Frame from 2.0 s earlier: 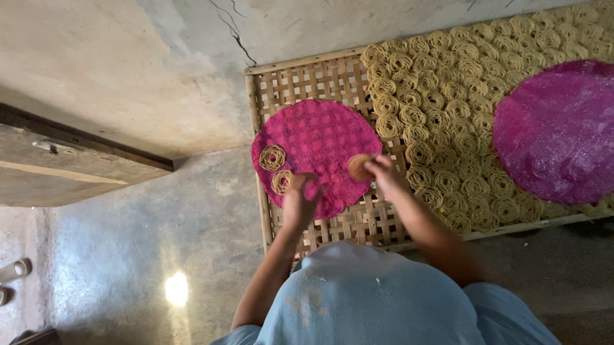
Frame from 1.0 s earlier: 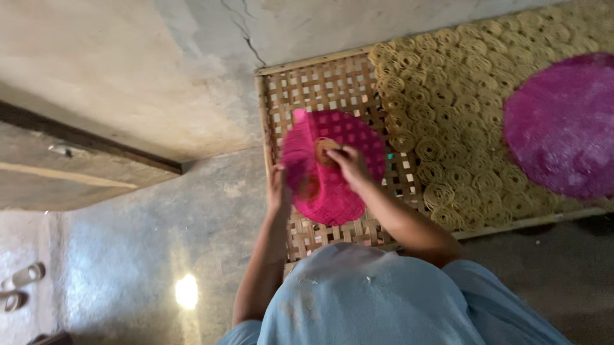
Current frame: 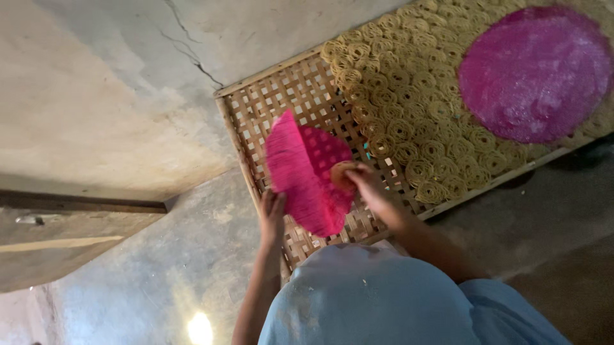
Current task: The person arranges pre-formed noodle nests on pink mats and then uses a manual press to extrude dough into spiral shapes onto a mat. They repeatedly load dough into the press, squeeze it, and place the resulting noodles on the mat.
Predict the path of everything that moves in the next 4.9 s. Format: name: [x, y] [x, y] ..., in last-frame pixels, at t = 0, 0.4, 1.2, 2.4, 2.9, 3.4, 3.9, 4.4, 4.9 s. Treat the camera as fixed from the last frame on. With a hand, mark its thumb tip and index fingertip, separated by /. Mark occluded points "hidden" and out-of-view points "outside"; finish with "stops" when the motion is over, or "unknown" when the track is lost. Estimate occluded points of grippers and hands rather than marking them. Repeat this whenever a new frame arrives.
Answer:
round pink mat: [309, 176] [287, 179] [342, 153] [467, 100] [566, 73] outside outside outside outside
small stack of pink mats: [535, 75] [535, 75] [613, 54] outside outside outside outside outside outside
noodle nest: [343, 174] [391, 162] hidden hidden hidden hidden hidden hidden hidden
left hand: [282, 193]/[286, 187] [250, 202]/[252, 204] [336, 160]/[325, 150] [532, 93]/[516, 75] [380, 178]/[371, 164] [467, 155]/[463, 138] outside outside outside
right hand: [343, 166]/[336, 165] [391, 156]/[398, 147] [591, 66]/outside [557, 66]/[531, 64] outside outside outside outside outside

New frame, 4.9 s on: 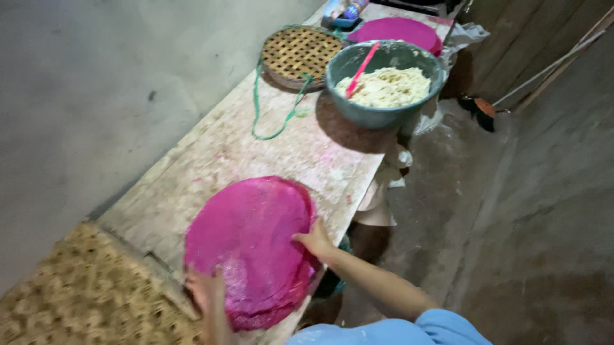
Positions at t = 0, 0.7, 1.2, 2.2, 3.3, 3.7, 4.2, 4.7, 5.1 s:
round pink mat: [251, 244] [487, 83] [499, 15] hidden hidden hidden hidden hidden hidden
small stack of pink mats: [251, 249] [489, 90] [498, 24] [396, 43] stops
stack of purple-pink mats: [251, 259] [501, 92] [501, 25] [395, 48] stops
green basin of dough: [385, 84] [385, 84] [384, 82] [382, 78] [310, 180] [276, 213] [293, 178] stops
left hand: [218, 262]/[180, 269] [352, 154]/[347, 151] [336, 118]/[319, 112] [323, 123]/[314, 131] [214, 286]/[217, 278] [222, 293]/[221, 294] [246, 229]/[239, 233] [319, 167]/[309, 170] [375, 119]/[367, 110]
right hand: [291, 234]/[310, 216] [528, 104]/[515, 98] outside [400, 65]/[390, 72] [317, 170]/[309, 169] [313, 85]/[321, 97] [325, 64]/[325, 70] [426, 25]/[420, 26] [470, 81]/[467, 86]

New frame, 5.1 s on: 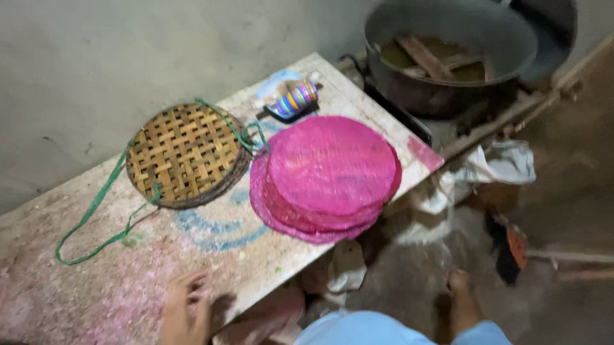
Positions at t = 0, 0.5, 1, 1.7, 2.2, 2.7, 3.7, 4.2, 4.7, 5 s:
stack of colorful plastic molds: [296, 98] [296, 98] [296, 98] [296, 98] [296, 98] [296, 98] [292, 97] [285, 97] [97, 211] [110, 195]
left hand: [202, 298]/[198, 279] [286, 325]/[279, 309] [378, 202]/[372, 188] [382, 193]/[373, 180] [359, 216]/[347, 206] [314, 265]/[304, 257] [212, 321]/[191, 314] [202, 312]/[184, 306] [180, 267]/[166, 255] [175, 258]/[161, 249]
right hand: [447, 253]/[440, 255] [468, 214]/[466, 222] [450, 130]/[457, 121] [446, 142]/[449, 141] [442, 139]/[447, 130] [359, 180]/[357, 172] [279, 110]/[301, 74] [274, 108]/[288, 88] [105, 233]/[76, 205] [132, 191]/[115, 169]

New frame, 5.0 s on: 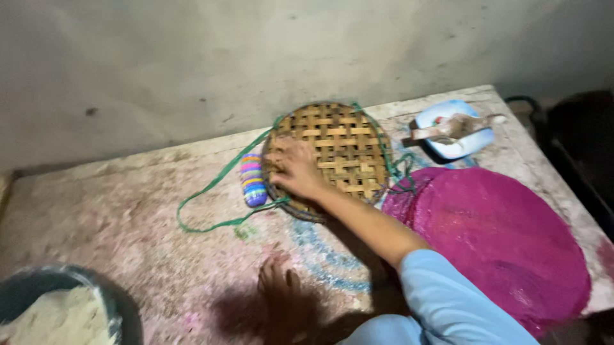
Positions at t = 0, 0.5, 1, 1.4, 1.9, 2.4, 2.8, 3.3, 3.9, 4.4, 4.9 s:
round pink mat: [502, 241] [502, 241] [502, 241] [502, 241] [502, 241] [502, 241] [502, 241] [493, 233] [439, 275] [341, 292] [317, 286]
wooden noodle press barrel: [457, 127] [444, 133] [474, 169] [482, 238] stops
wooden press plunger: [459, 125] [444, 131] [472, 173] [481, 243] stops
woven bamboo tray with green string: [327, 158] [327, 158] [328, 157] [327, 159] [339, 149] [184, 233] [279, 266] [320, 284] [325, 268] [320, 282] [323, 275]
container with light blue lid: [454, 129] [454, 129] [454, 129] [454, 129] [458, 123] [364, 261] [328, 292] [328, 292] hidden hidden hidden
left hand: [289, 265]/[278, 250] [290, 197]/[283, 192] [289, 188]/[273, 186] [290, 185]/[278, 192] [307, 157]/[304, 157] [98, 339]/[117, 299] outside/[218, 327] [261, 337]/[278, 317] [301, 327]/[295, 308] outside/[283, 325] [299, 338]/[287, 322]
right hand: [270, 180]/[265, 154] [467, 129]/[468, 104] [491, 193]/[505, 177] [482, 198]/[497, 177] [460, 138]/[463, 121] [401, 264]/[392, 249] [397, 266]/[391, 254] [466, 263]/[474, 260] [412, 230]/[411, 229] [317, 304]/[309, 271] [346, 288]/[348, 262]

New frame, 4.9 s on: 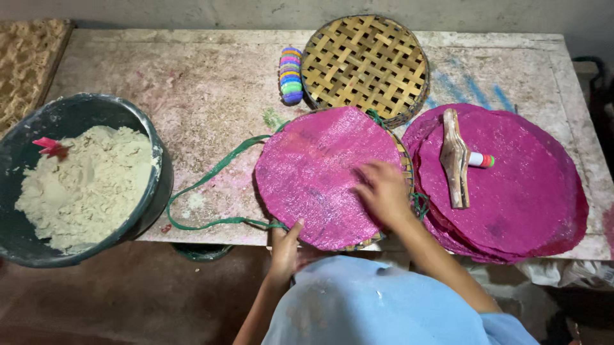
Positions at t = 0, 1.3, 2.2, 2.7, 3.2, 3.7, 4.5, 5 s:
round pink mat: [329, 177] [336, 178] [353, 177] [352, 168] stops
green basin of dough: [77, 179] [77, 179] [77, 179] [77, 179] [77, 179] [77, 179] [145, 154] [158, 154]
wooden noodle press barrel: [457, 158] [460, 154] [517, 293] outside outside outside outside outside
wooden press plunger: [452, 159] [450, 154] [525, 277] outside [227, 306] [9, 168] outside outside
woven bamboo tray with green string: [334, 180] [335, 178] [350, 180] [351, 170] stops
left hand: [300, 222]/[292, 211] [329, 236]/[334, 227] [304, 125]/[308, 110] outside/[340, 340] [171, 245]/[188, 231] [52, 219]/[61, 209] [43, 157]/[53, 151] outside
right hand: [353, 189]/[361, 167] [452, 181]/[468, 176] [484, 310]/[490, 312] outside/[369, 337] [270, 319]/[285, 288] [159, 133]/[159, 98] [232, 150]/[227, 150] outside

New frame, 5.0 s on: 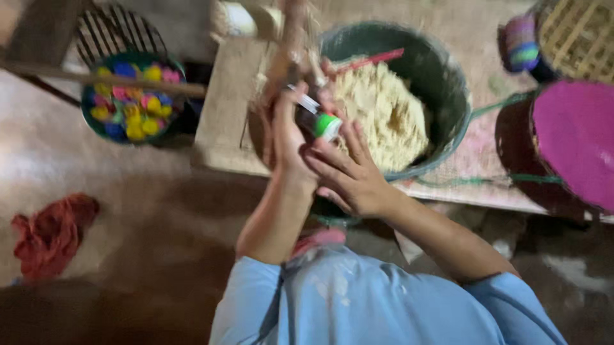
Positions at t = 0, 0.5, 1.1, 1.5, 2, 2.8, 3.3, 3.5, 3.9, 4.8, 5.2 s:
wooden noodle press barrel: [297, 86] [158, 209] [136, 208] [125, 203] [170, 201] [122, 215] [186, 253] [207, 266] [219, 272] [224, 261] [220, 265]
wooden press plunger: [254, 21] [110, 168] [89, 202] [87, 208] [127, 180] [103, 183] [188, 215] [217, 227] [237, 235] [237, 226] [242, 224]
empty green basin: [334, 211] [334, 211] [334, 211] [342, 206] [335, 207] [335, 218] [310, 236] [295, 238] [291, 234] [282, 236] [320, 229]
thin wooden stick: hidden hidden hidden hidden hidden hidden [311, 228] [288, 231] [280, 225] [333, 273] [356, 275]
left hand: [300, 89]/[326, 69] [177, 209]/[171, 187] [138, 201]/[139, 198] [144, 200]/[149, 197] [183, 195]/[189, 189] [135, 201]/[134, 190] [204, 250]/[209, 239] [225, 266]/[228, 256] [236, 274]/[243, 268] [242, 259]/[247, 255] [241, 260]/[253, 259]
right hand: [327, 185]/[322, 153] [358, 260]/[350, 251] [336, 177]/[336, 175] [337, 184]/[337, 183] [364, 229]/[364, 235] [347, 209]/[344, 216] [339, 258]/[341, 253] [337, 265]/[338, 256] [338, 249]/[346, 224] [322, 262]/[323, 274] [343, 248]/[342, 255]

